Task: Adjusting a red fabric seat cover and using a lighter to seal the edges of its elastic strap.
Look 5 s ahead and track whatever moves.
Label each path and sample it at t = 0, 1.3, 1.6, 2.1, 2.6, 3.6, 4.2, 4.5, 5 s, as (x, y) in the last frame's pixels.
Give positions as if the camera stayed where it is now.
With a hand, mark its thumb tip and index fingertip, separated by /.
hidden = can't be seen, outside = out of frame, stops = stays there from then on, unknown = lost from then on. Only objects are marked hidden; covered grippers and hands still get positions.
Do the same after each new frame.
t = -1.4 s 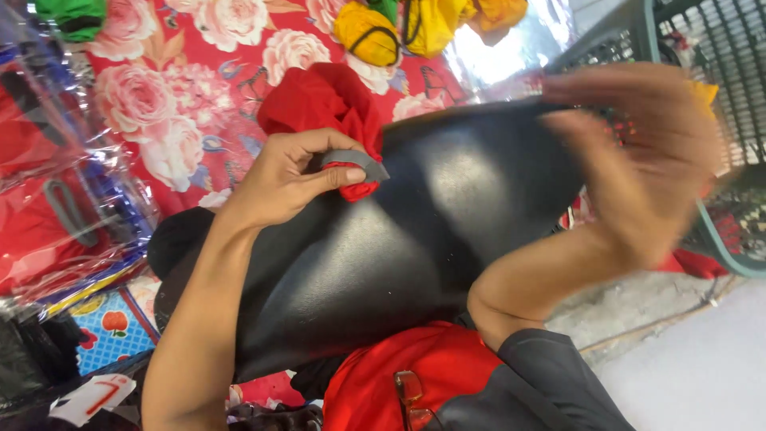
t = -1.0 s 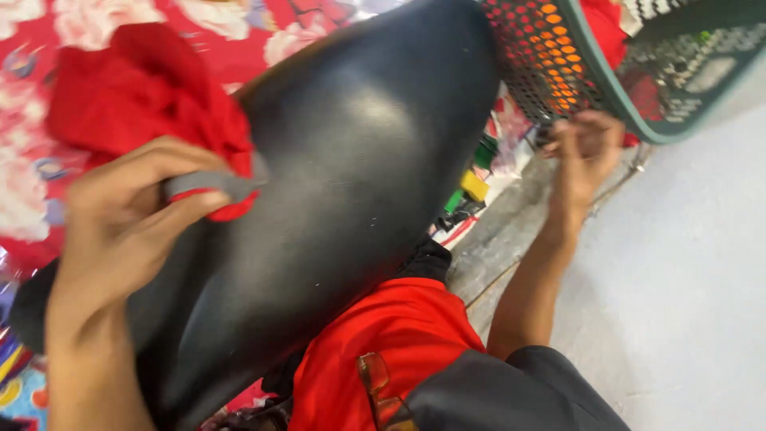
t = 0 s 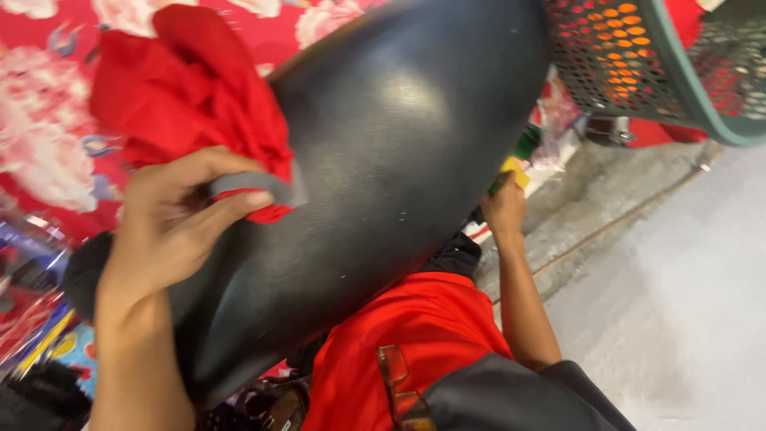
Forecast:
red fabric seat cover with gray elastic: (194, 98) (165, 122) (167, 119) (168, 120) (167, 117) (167, 117) (148, 133) (137, 135) (141, 132)
green lighter: (497, 186) (317, 188) (313, 192) (317, 177) (347, 214) (520, 163) hidden hidden hidden
left hand: (267, 199)/(265, 183) (284, 206)/(290, 205) (284, 208)/(289, 205) (282, 209)/(288, 205) (280, 207)/(285, 202) (284, 230)/(285, 203) (268, 235)/(264, 219) (254, 236)/(251, 218) (251, 228)/(251, 206)
right hand: (486, 189)/(501, 179) (321, 171)/(322, 192) (315, 167)/(307, 198) (329, 159)/(311, 188) (335, 239)/(308, 189) (531, 145)/(527, 137) (324, 235)/(330, 178) (272, 219)/(273, 210) (274, 214)/(269, 203)

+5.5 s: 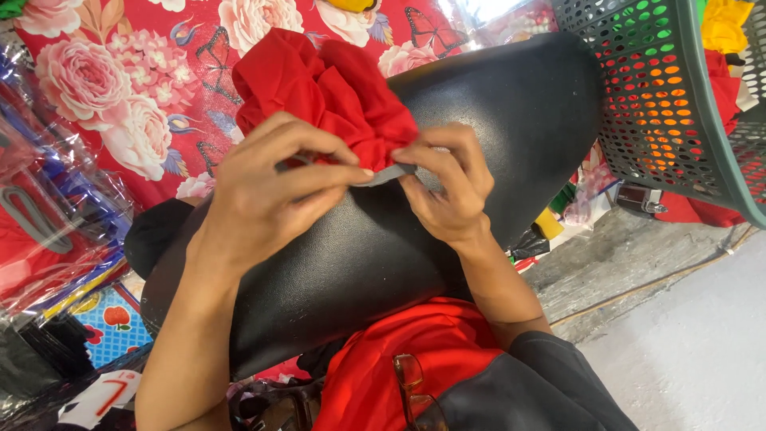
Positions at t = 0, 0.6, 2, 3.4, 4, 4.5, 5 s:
red fabric seat cover with gray elastic: (323, 102) (326, 95) (349, 102) (364, 106) (381, 113) (383, 111) (370, 103)
left hand: (356, 173)/(368, 171) (275, 145)/(264, 187) (391, 218)/(388, 183) (407, 212)/(406, 204) (398, 207)/(393, 197) (407, 209)/(400, 198) (419, 206)/(420, 199)
right hand: (401, 157)/(401, 154) (436, 131)/(431, 133) (384, 222)/(396, 208) (408, 228)/(423, 203) (612, 205)/(620, 205) (555, 195)/(568, 176) (623, 186)/(648, 179)

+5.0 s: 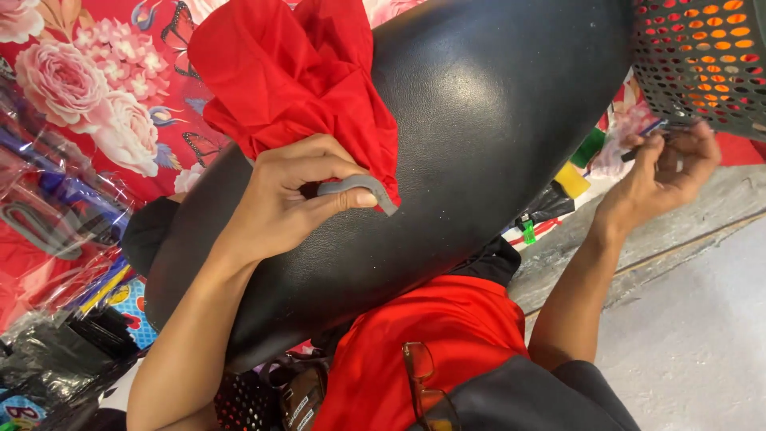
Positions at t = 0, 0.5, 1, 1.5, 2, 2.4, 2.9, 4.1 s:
black thread snips: (649, 135) (423, 203) (417, 203) (412, 202) (415, 195) stops
left hand: (375, 201)/(378, 191) (375, 201)/(376, 195) (374, 201)/(376, 194) (373, 198)/(372, 189) (368, 189)/(364, 181) (368, 187)/(364, 181) (368, 189)/(363, 178) (367, 183)/(364, 170)
right hand: (652, 135)/(683, 125) (410, 207)/(421, 178) (402, 207)/(412, 178) (395, 205)/(404, 177) (400, 199)/(407, 173) (391, 199)/(402, 175) (389, 199)/(401, 172) (400, 197)/(403, 168)

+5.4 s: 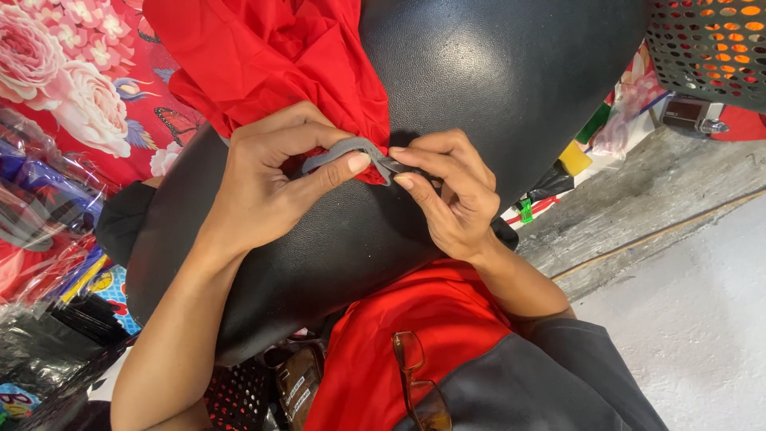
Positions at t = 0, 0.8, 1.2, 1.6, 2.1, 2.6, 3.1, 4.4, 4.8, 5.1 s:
left hand: (366, 165)/(368, 151) (366, 168)/(368, 153) (368, 169)/(368, 152) (368, 168)/(368, 153) (367, 168)/(368, 150) (369, 181)/(370, 159) (369, 170)/(373, 155) stops

